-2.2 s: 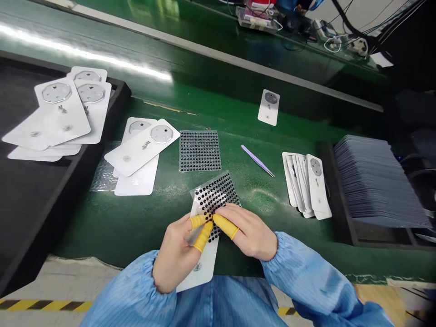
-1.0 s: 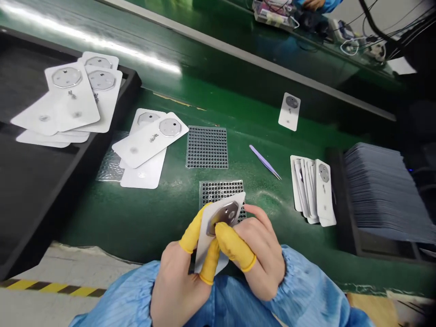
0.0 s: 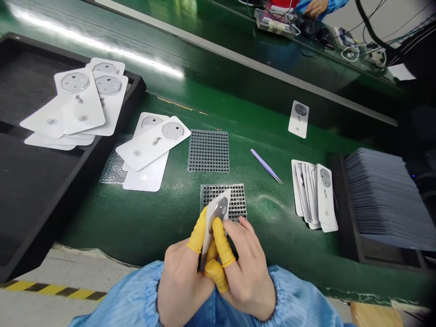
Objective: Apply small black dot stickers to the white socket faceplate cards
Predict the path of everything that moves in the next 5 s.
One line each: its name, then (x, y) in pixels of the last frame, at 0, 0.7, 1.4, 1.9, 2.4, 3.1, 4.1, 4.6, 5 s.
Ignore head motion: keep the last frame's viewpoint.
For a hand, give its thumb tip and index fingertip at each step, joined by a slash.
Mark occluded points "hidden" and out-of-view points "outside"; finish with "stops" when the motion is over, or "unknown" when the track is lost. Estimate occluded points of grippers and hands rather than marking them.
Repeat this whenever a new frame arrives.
clear sheet of black dot stickers: (223, 203) (223, 203) (223, 203) (223, 203) (223, 203) (217, 212) (216, 209) (213, 212) (207, 202)
white faceplate card: (215, 227) (227, 246) (321, 194) (324, 196) (329, 199) stops
white faceplate card: (298, 119) (298, 119) (298, 119) (318, 123) (174, 201) (180, 217) (199, 250) (204, 246) (209, 241)
left hand: (209, 250)/(216, 251) (236, 225)/(234, 225) (212, 214)/(218, 195) (212, 216)/(222, 196) (186, 201)/(140, 164) (182, 202)/(181, 190) (210, 235)/(210, 250) unknown
right hand: (218, 261)/(212, 237) (236, 235)/(238, 214) (319, 157)/(328, 147) (317, 110)/(319, 112) (235, 223)/(238, 205) (229, 208)/(228, 202) (220, 228)/(213, 223) (223, 226)/(219, 218) (223, 253)/(208, 233)

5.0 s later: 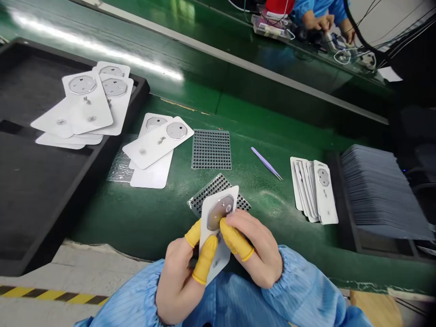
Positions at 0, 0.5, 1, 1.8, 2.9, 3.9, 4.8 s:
clear sheet of black dot stickers: (215, 195) (215, 195) (215, 195) (219, 210) (228, 202) (224, 196) (224, 196)
white faceplate card: (217, 233) (212, 228) (219, 243) hidden (217, 252) (214, 231) (229, 230)
left hand: (206, 251)/(212, 239) (212, 247)/(213, 231) (222, 234)/(216, 213) unknown
right hand: (231, 242)/(217, 222) (216, 250)/(211, 220) (232, 225)/(238, 201) (234, 204)/(236, 200) (229, 219)/(222, 212) (224, 253)/(211, 232) (234, 224)/(241, 191)

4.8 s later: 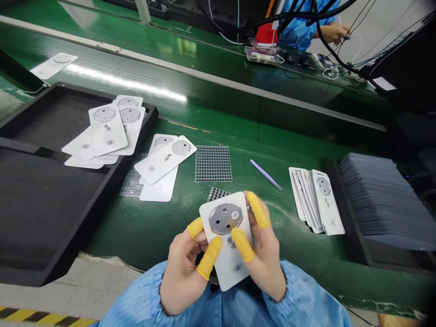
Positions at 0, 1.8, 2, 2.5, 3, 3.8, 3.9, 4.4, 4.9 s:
clear sheet of black dot stickers: (219, 197) (223, 215) (235, 219) (230, 212) (228, 209) (225, 215) stops
white faceplate card: (230, 240) (338, 202) stops
white faceplate card: (166, 159) (140, 177) (188, 221) (212, 244) (210, 245) (182, 235) (206, 241) (216, 241) (216, 242)
left hand: (223, 245)/(224, 229) (152, 184)/(149, 166) (196, 216)/(197, 204) (226, 235)/(225, 231) (215, 233)/(220, 225) (187, 238)/(167, 209) (207, 248)/(190, 215) (217, 257)/(216, 224) (221, 255)/(215, 223)
right hand: (234, 233)/(239, 202) (238, 213)/(238, 210) (247, 211)/(247, 197) (234, 233)/(222, 230) (228, 230)/(219, 220) (235, 223)/(229, 220) (235, 231)/(229, 225) (232, 261)/(221, 241) (223, 262)/(218, 227)

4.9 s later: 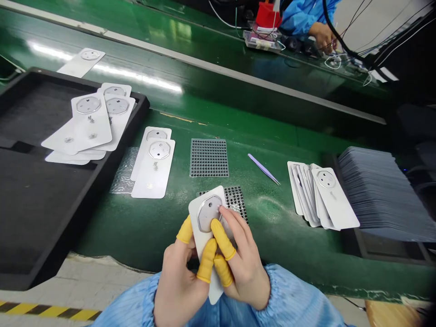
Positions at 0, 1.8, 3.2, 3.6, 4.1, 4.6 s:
clear sheet of black dot stickers: (229, 205) (216, 210) (221, 204) stops
white faceplate card: (212, 241) (209, 267) (197, 262) (213, 269) (211, 258) (225, 266)
left hand: (217, 253)/(210, 221) (211, 223)/(212, 225) (208, 243)/(209, 228) (195, 257)/(200, 237) (202, 252)/(202, 266) (215, 248)/(221, 235)
right hand: (219, 260)/(213, 226) (241, 203)/(239, 194) (228, 229)/(223, 233) (229, 258)/(217, 256) (214, 267)/(210, 239) (231, 233)/(234, 209)

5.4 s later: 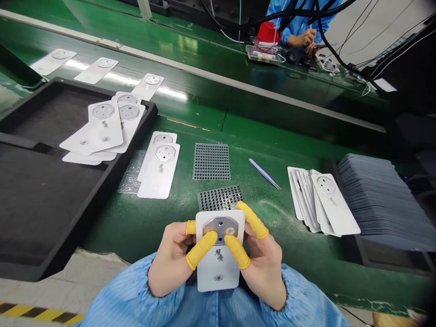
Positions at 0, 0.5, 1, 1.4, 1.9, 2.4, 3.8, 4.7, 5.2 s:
clear sheet of black dot stickers: (221, 203) (221, 203) (221, 203) (220, 212) (217, 210) (216, 214) (218, 210) stops
white faceplate card: (219, 251) (222, 243) (328, 203) (334, 201) stops
white faceplate card: (146, 87) (146, 87) (146, 87) (146, 87) (146, 87) (146, 87) (185, 67) (240, 220) (232, 215)
left hand: (225, 242)/(223, 243) (220, 247)/(221, 238) (201, 226)/(203, 212) (193, 225)/(193, 216) (219, 226)/(221, 222) (220, 234)/(220, 240) (196, 64)/(195, 73) (235, 256)/(236, 229) (232, 250)/(239, 223)
right hand: (227, 241)/(234, 217) (222, 236)/(232, 208) (331, 187)/(340, 176) (227, 226)/(224, 210) (233, 230)/(230, 218) (233, 233)/(219, 226) (246, 210)/(241, 203) (244, 235)/(245, 220) (235, 247)/(232, 217)

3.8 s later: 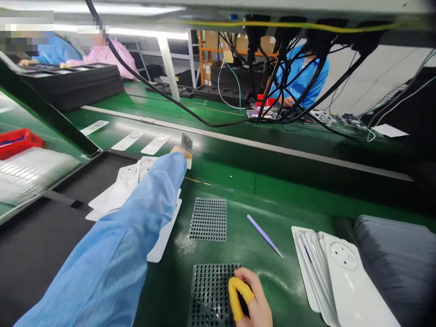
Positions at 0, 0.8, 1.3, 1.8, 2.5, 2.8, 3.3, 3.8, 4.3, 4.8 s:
clear sheet of black dot stickers: (215, 295) (215, 295) (215, 295) (215, 303) (220, 294) (222, 289) (222, 280) stops
white faceplate card: (186, 151) (209, 324) (203, 313) (196, 319) outside (184, 317) (148, 310) (189, 326) (194, 319) (193, 315)
left hand: (197, 143)/(198, 146) outside/(224, 321) outside/(226, 312) unknown
right hand: (239, 289)/(233, 279) outside/(225, 316) outside/(212, 308) (230, 297)/(234, 274) (225, 312)/(215, 301) (221, 313)/(210, 297) (228, 299)/(219, 291) outside/(203, 314) outside/(205, 315) outside/(207, 300)

